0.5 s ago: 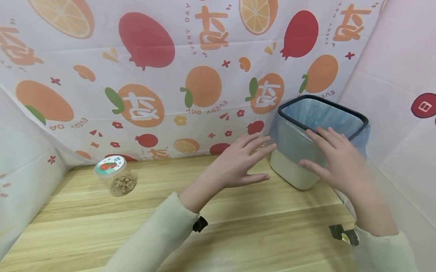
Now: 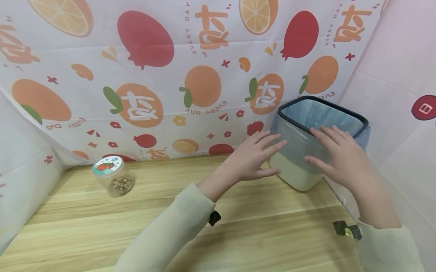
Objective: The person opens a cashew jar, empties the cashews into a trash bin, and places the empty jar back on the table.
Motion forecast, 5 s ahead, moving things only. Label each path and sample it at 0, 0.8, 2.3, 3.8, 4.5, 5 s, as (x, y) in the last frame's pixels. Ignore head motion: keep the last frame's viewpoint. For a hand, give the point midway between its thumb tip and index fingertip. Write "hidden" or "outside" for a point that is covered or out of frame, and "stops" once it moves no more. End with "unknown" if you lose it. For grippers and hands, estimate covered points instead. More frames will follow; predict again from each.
trash bin with blue liner: (316, 141) (316, 141) (312, 142) (282, 148) (258, 151) (244, 154)
left hand: (273, 158) (287, 149) (295, 135) (262, 146) (241, 151) (228, 157)
right hand: (298, 145) (309, 140) (312, 147) (281, 154) (262, 159) (251, 164)

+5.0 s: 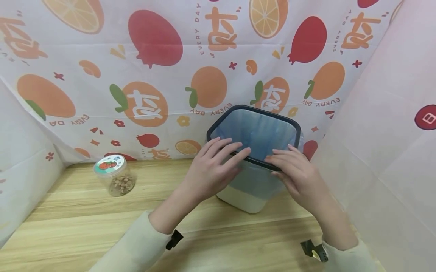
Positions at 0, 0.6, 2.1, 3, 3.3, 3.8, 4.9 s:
trash bin with blue liner: (251, 157) (236, 157) (212, 155) (211, 153) stops
left hand: (234, 160) (218, 168) (204, 170) (181, 152) (179, 149) (174, 152) (103, 167)
right hand: (257, 168) (245, 169) (234, 156) (227, 152) (224, 150) (222, 150) (129, 218)

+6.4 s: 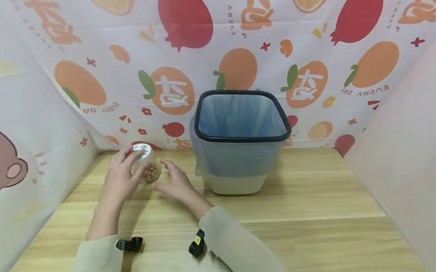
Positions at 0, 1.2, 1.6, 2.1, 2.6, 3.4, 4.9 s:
clear plastic cashew jar: (149, 168) (169, 179) (191, 196) (216, 203) (238, 198) (251, 199) (250, 197)
round jar lid with colorful label: (141, 153) (159, 169) (177, 186) (198, 197) (220, 195) (235, 193) (234, 190)
left hand: (133, 159) (155, 170) (178, 186) (196, 197) (212, 194) (226, 197) (230, 195)
right hand: (143, 172) (149, 178) (170, 195) (192, 200) (211, 194) (227, 197) (225, 198)

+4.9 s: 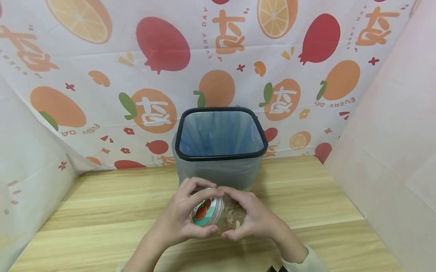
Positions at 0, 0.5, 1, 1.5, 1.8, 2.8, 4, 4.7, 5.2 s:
left hand: (210, 211) (209, 210) (210, 208) (204, 197) (207, 199) (206, 209) (207, 214) (206, 214) (205, 207)

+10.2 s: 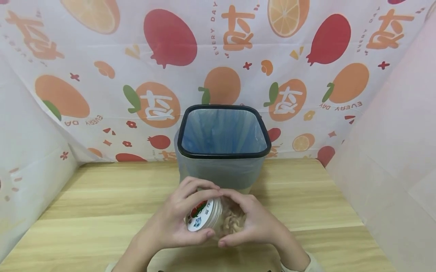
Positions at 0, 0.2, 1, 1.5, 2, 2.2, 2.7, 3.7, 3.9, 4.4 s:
left hand: (208, 213) (208, 210) (208, 210) (208, 213) (209, 207) (208, 214) (208, 220) (207, 220) (207, 215) (208, 223)

